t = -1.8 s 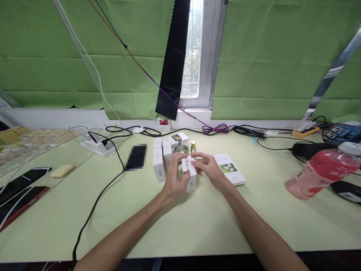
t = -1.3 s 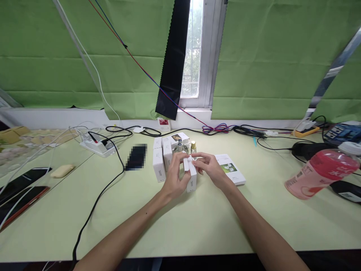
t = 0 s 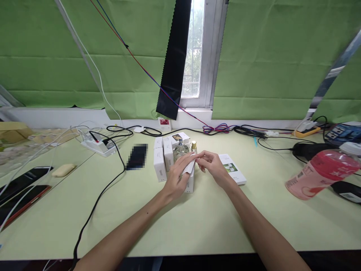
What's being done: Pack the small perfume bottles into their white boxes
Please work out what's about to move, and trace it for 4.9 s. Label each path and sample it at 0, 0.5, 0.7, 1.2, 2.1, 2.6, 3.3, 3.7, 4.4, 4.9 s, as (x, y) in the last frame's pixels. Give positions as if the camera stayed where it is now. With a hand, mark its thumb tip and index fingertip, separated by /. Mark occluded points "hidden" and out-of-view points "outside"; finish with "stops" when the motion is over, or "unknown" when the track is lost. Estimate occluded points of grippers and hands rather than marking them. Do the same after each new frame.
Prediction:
white perfume box with green picture: (190, 175) (190, 175) (190, 174) (190, 171) (190, 168) stops
left hand: (188, 170)/(199, 157) (186, 170)/(194, 157) (186, 168)/(195, 158) (185, 163)/(195, 156) (185, 160)/(187, 155) (183, 160)/(183, 155) (183, 159)/(189, 157) stops
right hand: (195, 158)/(196, 160) (196, 154)/(198, 161) (198, 151)/(199, 161) (195, 154)/(192, 152) (195, 155)/(191, 152) (195, 156)/(192, 150) (195, 158)/(191, 156) stops

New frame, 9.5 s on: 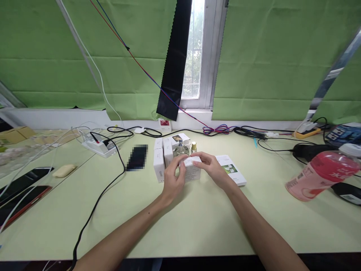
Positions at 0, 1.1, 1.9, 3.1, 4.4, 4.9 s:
white perfume box with green picture: (192, 169) (192, 167) (195, 168) (192, 165) hidden (172, 167)
left hand: (184, 162)/(189, 157) (188, 166)/(190, 159) (192, 175)/(193, 167) (193, 180)/(200, 183) (194, 186)/(200, 192) (192, 184)/(200, 189)

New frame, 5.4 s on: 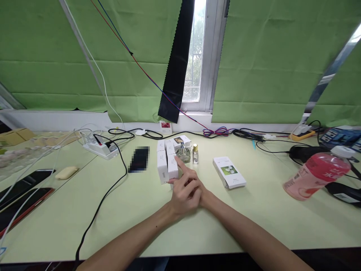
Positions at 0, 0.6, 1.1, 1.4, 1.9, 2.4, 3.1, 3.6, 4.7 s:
white perfume box with yellow flower picture: (181, 141) (181, 141) (181, 141) (181, 141) (181, 141) (181, 141) (180, 139) (182, 139) (209, 128)
left hand: (196, 183)/(203, 188) (197, 184)/(204, 189) (198, 184)/(204, 189) (198, 185)/(204, 189) (198, 189)/(204, 193) (200, 193)/(204, 198) (201, 199)/(205, 202) stops

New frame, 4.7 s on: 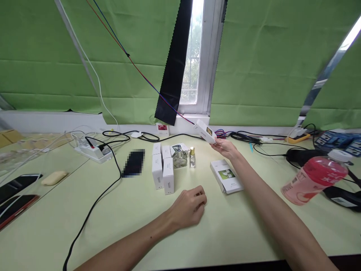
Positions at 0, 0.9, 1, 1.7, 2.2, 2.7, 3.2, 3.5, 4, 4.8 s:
white perfume box with yellow flower picture: (206, 132) (202, 161) (201, 162) (203, 175) (201, 178) stops
left hand: (199, 205)/(204, 210) (201, 208)/(207, 212) (203, 210)/(210, 212) (204, 190)/(198, 171) (204, 189)/(196, 161) (205, 190)/(199, 163) (204, 190)/(193, 166) (204, 189)/(190, 170) (205, 189)/(192, 176) (206, 191)/(202, 173)
right hand: (212, 139)/(213, 138) (214, 157)/(216, 154) (213, 158)/(215, 155) (209, 163)/(211, 158) (204, 165)/(201, 165) (200, 169)/(197, 163) (204, 168)/(201, 157) (208, 171)/(204, 160) (210, 172)/(203, 168) (206, 174)/(204, 175)

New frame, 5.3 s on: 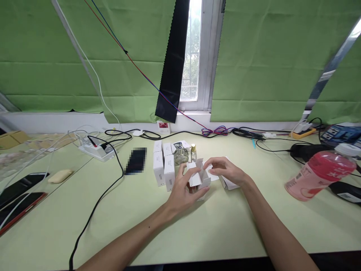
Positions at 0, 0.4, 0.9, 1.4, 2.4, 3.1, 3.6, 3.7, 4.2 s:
white perfume box with yellow flower picture: (201, 177) (204, 179) (204, 181) (203, 179) (203, 184) stops
left hand: (208, 187)/(202, 172) (209, 194)/(203, 165) (211, 198)/(203, 164) (208, 189)/(201, 168) (207, 189)/(205, 178) stops
right hand: (209, 171)/(205, 170) (213, 169)/(209, 169) (212, 169)/(209, 169) (209, 171)/(206, 169) (190, 154)/(191, 142) (199, 156)/(195, 144) (198, 157)/(195, 145) (196, 158)/(194, 145) (194, 158)/(193, 146)

